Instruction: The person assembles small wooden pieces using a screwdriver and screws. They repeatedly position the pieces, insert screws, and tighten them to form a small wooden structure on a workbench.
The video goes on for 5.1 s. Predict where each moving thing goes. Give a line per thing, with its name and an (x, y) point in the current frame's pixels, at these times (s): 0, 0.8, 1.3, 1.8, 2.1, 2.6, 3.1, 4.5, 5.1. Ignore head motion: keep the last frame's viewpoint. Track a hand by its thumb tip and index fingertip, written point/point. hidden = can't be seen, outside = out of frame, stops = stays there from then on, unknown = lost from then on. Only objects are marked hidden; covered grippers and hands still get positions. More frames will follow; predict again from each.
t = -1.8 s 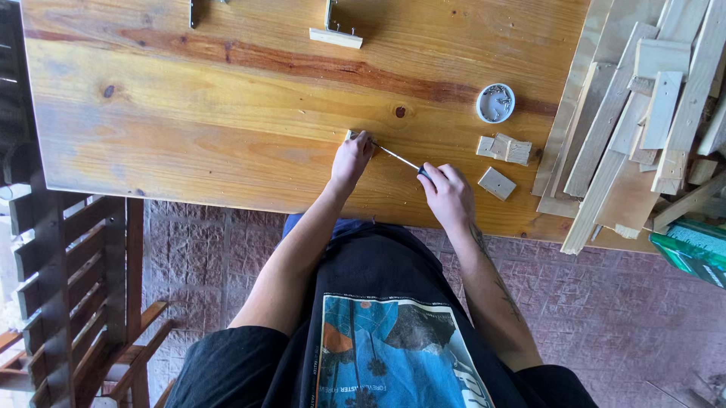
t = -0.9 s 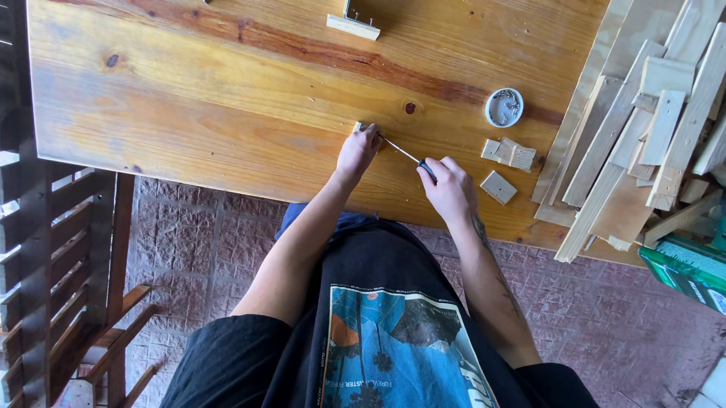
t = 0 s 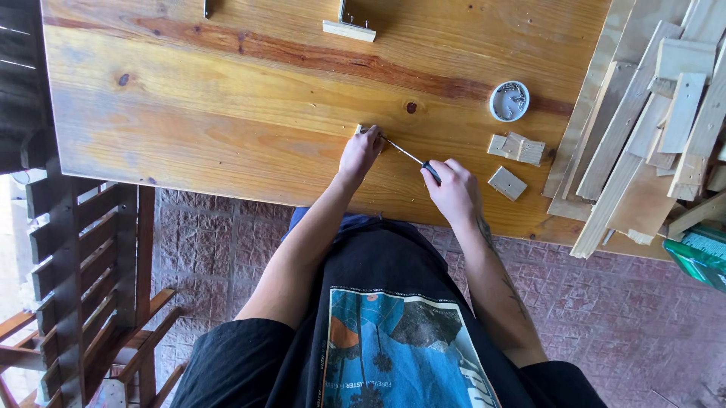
screwdriver with black and green handle: (413, 158) (396, 144) (396, 143) (397, 145) (395, 143) (396, 145) (393, 146) (448, 143) (448, 143)
left hand: (379, 141)/(380, 135) (380, 141)/(381, 136) (382, 141)/(382, 136) (380, 141)/(382, 135) (381, 143)/(381, 136) (380, 142)/(382, 136) (382, 142)/(381, 136) (373, 151)/(377, 144) (370, 158)/(377, 133)
right hand: (423, 169)/(429, 164) (410, 153)/(409, 153) (408, 148)/(415, 151) (398, 157)/(413, 144) (401, 154)/(408, 143) (402, 158)/(408, 147) (401, 159)/(408, 157) (510, 126)/(507, 131) (492, 94)/(493, 97)

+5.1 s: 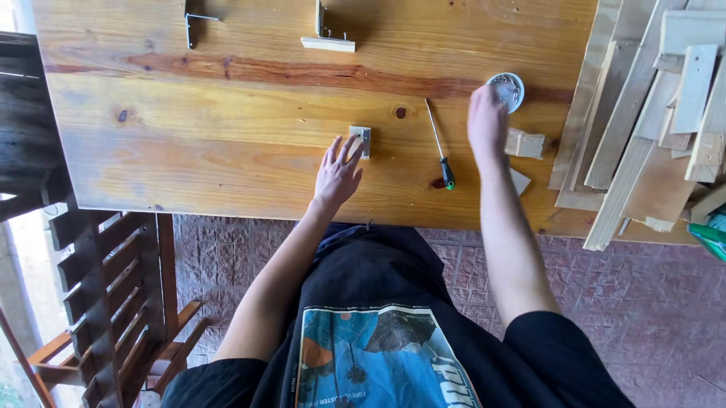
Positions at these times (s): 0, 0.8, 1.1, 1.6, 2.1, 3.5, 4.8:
screwdriver with black and green handle: (440, 145) (440, 145) (440, 145) (440, 145) (440, 145) (398, 164) (367, 150)
left hand: (361, 170)/(364, 145) (353, 169)/(362, 144) (353, 169)/(362, 144) (352, 170)/(361, 147) (365, 147)/(365, 138) stops
right hand: (477, 95)/(478, 97) (372, 145)/(372, 141) (372, 145)/(370, 142) (364, 140)/(365, 138) (366, 142)/(366, 139) (405, 178)/(411, 174) (388, 159)/(384, 159)

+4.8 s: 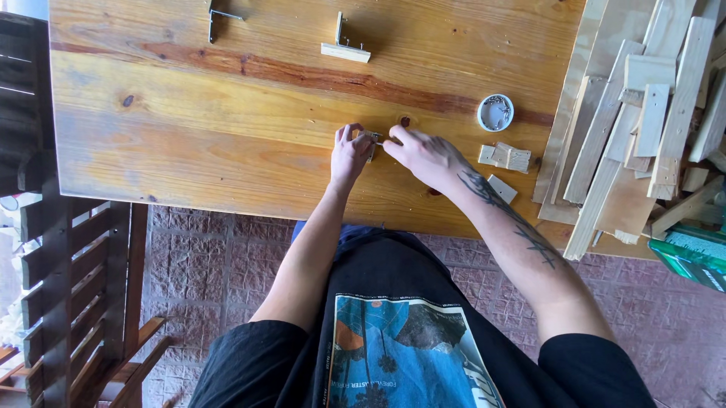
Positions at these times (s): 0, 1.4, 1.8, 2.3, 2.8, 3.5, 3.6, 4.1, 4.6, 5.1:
screwdriver with black and green handle: (382, 144) (380, 143) (380, 140) (374, 137) (405, 152) (487, 162) (496, 156) stops
small wooden block with metal bracket: (370, 144) (368, 143) (369, 143) (369, 143) (369, 142) (370, 141) (370, 140) (368, 140) (379, 136) (354, 148)
flat rectangular wooden block with hole: (503, 189) (503, 189) (503, 189) (503, 189) (503, 189) (503, 189) (503, 189) (497, 191) (442, 156) (380, 129)
left hand: (373, 146)/(372, 142) (373, 146)/(372, 143) (373, 146)/(372, 143) (373, 146)/(371, 143) (370, 147)/(370, 142) (362, 158)/(358, 125) (365, 161)/(359, 125) (365, 161)/(354, 125) (388, 155)/(374, 107) (347, 166)/(345, 141)
right hand: (405, 151)/(400, 151) (389, 159)/(397, 148) (394, 151)/(400, 151) (390, 145)/(392, 152) (425, 159)/(432, 161) (445, 180)/(460, 176) (471, 184)/(490, 179) (489, 203)/(506, 186) (439, 171)/(452, 150) (385, 141)/(387, 120)

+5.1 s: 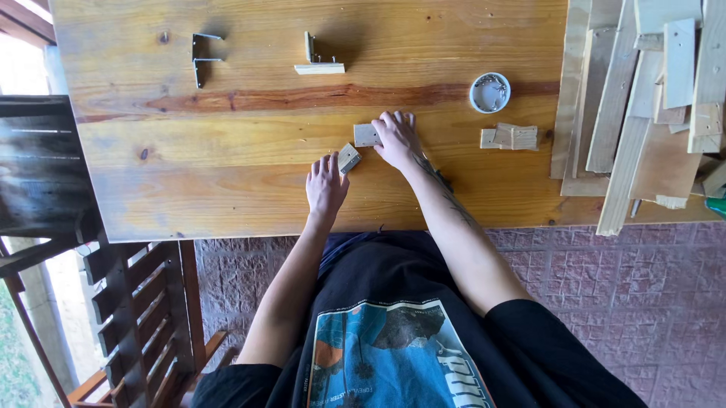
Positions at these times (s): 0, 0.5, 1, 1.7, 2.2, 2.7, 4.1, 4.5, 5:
small wooden block with metal bracket: (347, 159) (340, 163) (325, 160) (348, 143) stops
left hand: (344, 177)/(336, 154) (339, 181)/(327, 147) (336, 169)/(309, 155) (351, 152)/(344, 141) (352, 160)/(341, 154) (372, 174)/(364, 155) (362, 174)/(361, 147) (362, 172)/(362, 147) (361, 175)/(364, 154)
right hand: (376, 146)/(374, 126) (348, 156)/(354, 143) (356, 160)/(353, 159) (366, 148)/(369, 146) (365, 148)/(370, 147) (368, 151)/(368, 147) stops

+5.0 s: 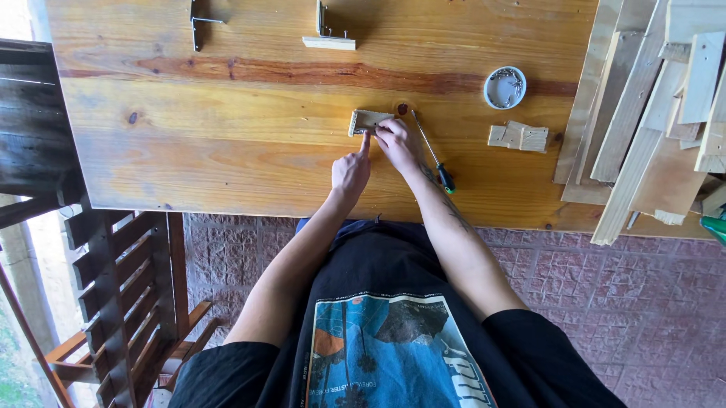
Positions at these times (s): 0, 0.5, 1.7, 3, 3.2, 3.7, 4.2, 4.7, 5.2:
left hand: (363, 160)/(368, 139) (358, 160)/(341, 131) (374, 173)/(361, 136) (371, 169)/(369, 133) (369, 169)/(369, 133) (367, 164)/(369, 132) (365, 156)/(371, 134) (362, 155)/(372, 129) (361, 151)/(370, 132)
right hand: (377, 136)/(376, 132) (376, 137)/(377, 134) (373, 136)/(373, 127) (378, 135)/(376, 128) (376, 137)/(377, 129) (378, 137)/(375, 131) (521, 91)/(520, 84) (518, 82)/(513, 83) (430, 115)/(432, 113)

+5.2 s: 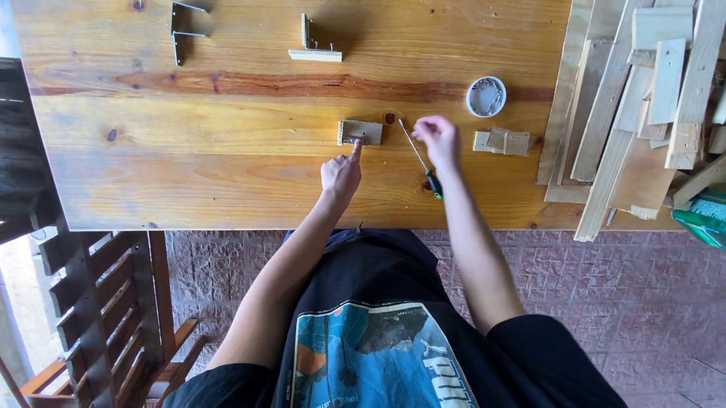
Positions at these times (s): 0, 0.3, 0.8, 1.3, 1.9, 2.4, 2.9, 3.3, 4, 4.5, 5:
screwdriver with black and green handle: (421, 159) (421, 159) (421, 159) (421, 159) (421, 159) (421, 159) (422, 164) (409, 159) (397, 154) (387, 144) (370, 142)
left hand: (349, 162)/(357, 143) (350, 160)/(357, 140) (350, 161)/(359, 141) (356, 157)/(361, 139) (358, 150)/(361, 143) (363, 145)/(363, 139) stops
right hand: (416, 125)/(418, 123) (379, 139)/(373, 135) (367, 141)/(366, 138) (365, 141)/(365, 139) (362, 141)/(365, 142) (362, 142)/(367, 144) (428, 189)/(437, 182) (422, 171)/(428, 165) (412, 166)/(417, 157) (398, 153)/(405, 150) (387, 145)/(385, 145)

